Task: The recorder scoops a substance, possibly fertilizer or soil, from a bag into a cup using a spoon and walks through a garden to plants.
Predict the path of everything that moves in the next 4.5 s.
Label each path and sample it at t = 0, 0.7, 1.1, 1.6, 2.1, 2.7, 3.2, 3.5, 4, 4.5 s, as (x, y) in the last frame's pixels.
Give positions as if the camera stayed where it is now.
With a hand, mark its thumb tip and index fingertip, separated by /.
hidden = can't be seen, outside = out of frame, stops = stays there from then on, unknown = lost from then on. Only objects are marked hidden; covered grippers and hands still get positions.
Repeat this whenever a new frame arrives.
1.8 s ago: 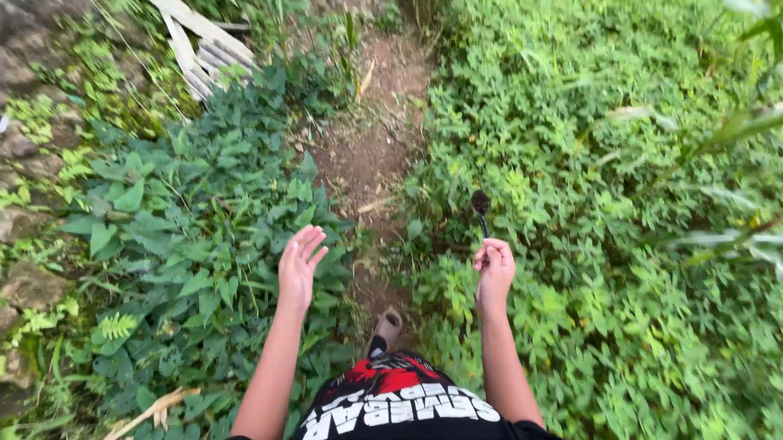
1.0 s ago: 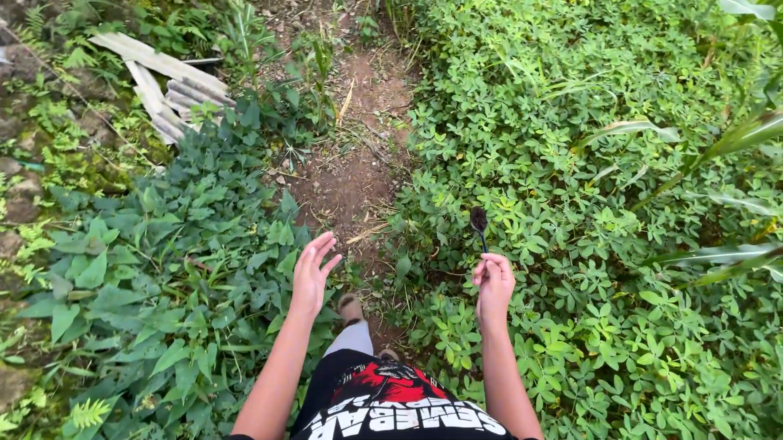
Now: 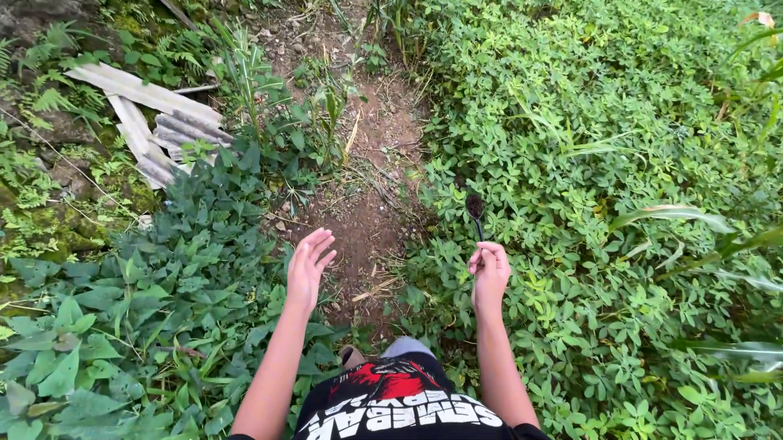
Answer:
black plastic spoon: (477, 224) (448, 145) (475, 96) (488, 59) (478, 40) outside outside outside outside outside
left hand: (305, 243)/(321, 230) (302, 168)/(305, 158) (343, 104)/(350, 98) (363, 64)/(372, 61) (363, 38)/(372, 38) outside outside outside outside outside
right hand: (486, 249)/(481, 245) (457, 166)/(451, 163) (481, 116)/(477, 113) (494, 78)/(490, 75) (485, 56)/(480, 54) (451, 4)/(447, 1) (481, 2)/outside outside outside outside

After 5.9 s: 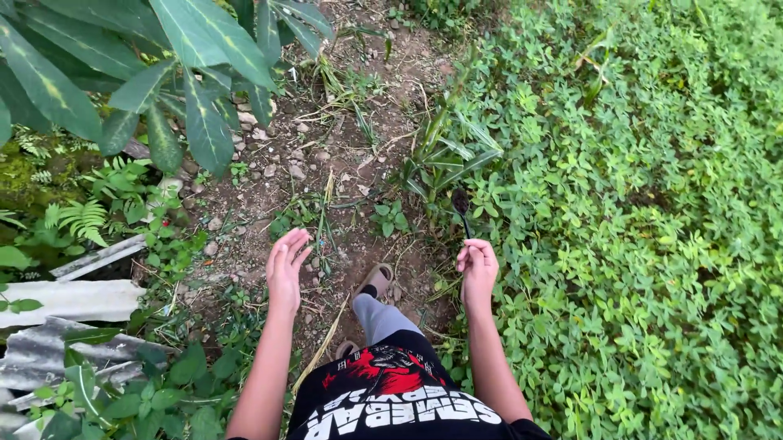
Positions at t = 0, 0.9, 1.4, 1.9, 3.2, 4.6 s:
black plastic spoon: (464, 218) (442, 90) (433, 77) (424, 45) outside outside
left hand: (283, 244)/(296, 230) (322, 105)/(334, 97) (324, 82)/(332, 76) (335, 44)/(344, 47) outside outside
right hand: (474, 244)/(467, 241) (451, 114)/(444, 111) (443, 100)/(437, 96) (427, 67)/(422, 63) outside outside

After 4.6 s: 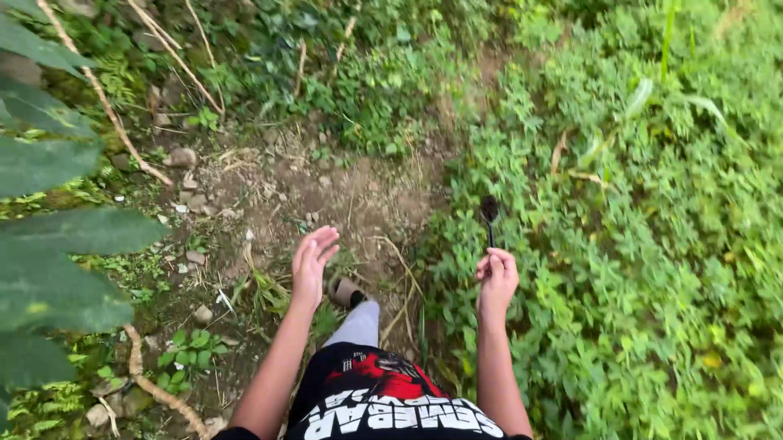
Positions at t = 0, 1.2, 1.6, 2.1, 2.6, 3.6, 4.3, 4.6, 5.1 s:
black plastic spoon: (489, 225) (360, 34) outside outside outside outside outside outside outside
left hand: (312, 239)/(326, 228) (226, 106)/(235, 97) (196, 57)/(200, 49) (212, 13)/(216, 8) (193, 10)/(196, 5) (44, 7)/outside (28, 10)/(37, 7) outside (11, 13)/(13, 14)
right hand: (495, 255)/(490, 250) (378, 55)/(372, 54) outside outside outside outside outside outside outside

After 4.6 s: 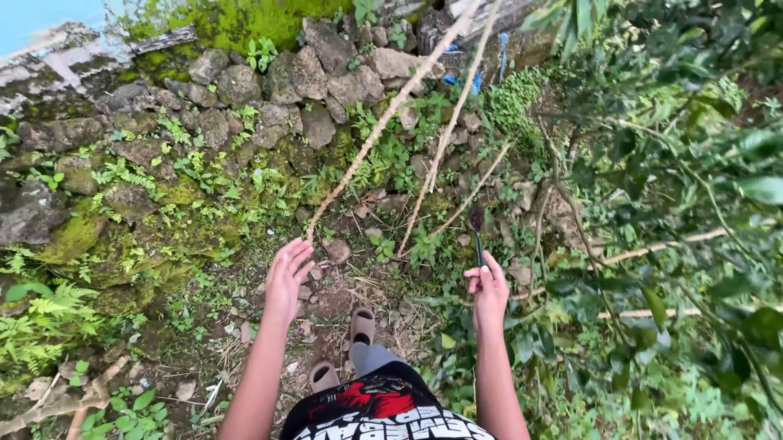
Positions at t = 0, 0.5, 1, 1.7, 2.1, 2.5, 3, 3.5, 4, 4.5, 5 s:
black plastic spoon: (478, 237) (448, 190) (404, 195) (359, 225) (337, 249) (307, 257) (305, 268) (325, 265) (340, 179) (318, 146) (182, 128)
left hand: (286, 251)/(301, 239) (284, 230)/(292, 219) (260, 241)/(269, 234) (243, 207)/(259, 205) (246, 236)/(257, 238) (249, 257)/(258, 263) (258, 288)/(261, 288) (254, 259)/(259, 262) (264, 197)/(268, 197) (215, 213)/(218, 204) (40, 283)/(38, 268)
right hand: (485, 267)/(485, 251) (460, 211)/(454, 203) (418, 210)/(412, 205) (367, 236)/(363, 233) (345, 258)/(342, 255) (317, 261)/(316, 260) (315, 268)/(314, 273) (334, 268)/(331, 271) (341, 187)/(342, 182) (325, 159)/(321, 149) (203, 146)/(193, 139)

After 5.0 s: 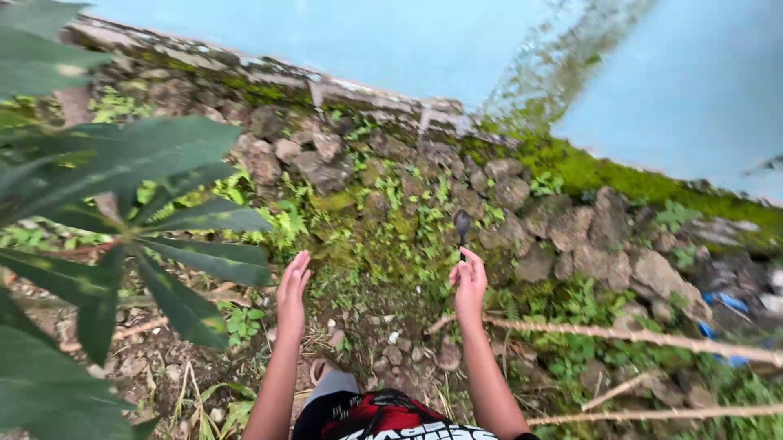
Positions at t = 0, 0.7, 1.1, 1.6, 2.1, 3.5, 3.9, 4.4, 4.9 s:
black plastic spoon: (462, 237) (397, 192) (392, 202) (388, 220) (341, 279) outside outside outside outside
left hand: (293, 266)/(301, 250) (231, 310)/(230, 293) (264, 374)/(246, 352) outside outside outside outside outside outside
right hand: (463, 261)/(461, 249) (407, 216)/(399, 210) (409, 223)/(400, 217) (407, 242)/(397, 242) (364, 298)/(353, 298) outside outside outside outside

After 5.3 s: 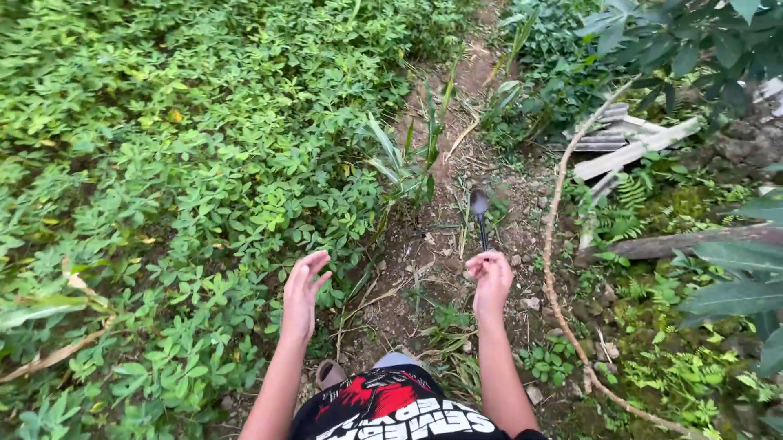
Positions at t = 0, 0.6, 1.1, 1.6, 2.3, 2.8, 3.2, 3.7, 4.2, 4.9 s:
black plastic spoon: (481, 220) (510, 200) (575, 153) (594, 153) (579, 76) (575, 64) (559, 41) outside outside outside
left hand: (302, 264)/(319, 254) (341, 207)/(352, 201) (430, 124)/(439, 124) (461, 100)/(469, 103) (495, 59)/(502, 63) (501, 40)/(507, 45) (490, 25)/(495, 30) outside outside outside
right hand: (487, 260)/(480, 257) (515, 241)/(510, 236) (574, 181)/(579, 170) (588, 178)/(584, 168) (576, 100)/(568, 95) (574, 87)/(568, 82) (564, 60)/(558, 57) (557, 8)/(553, 8) outside outside

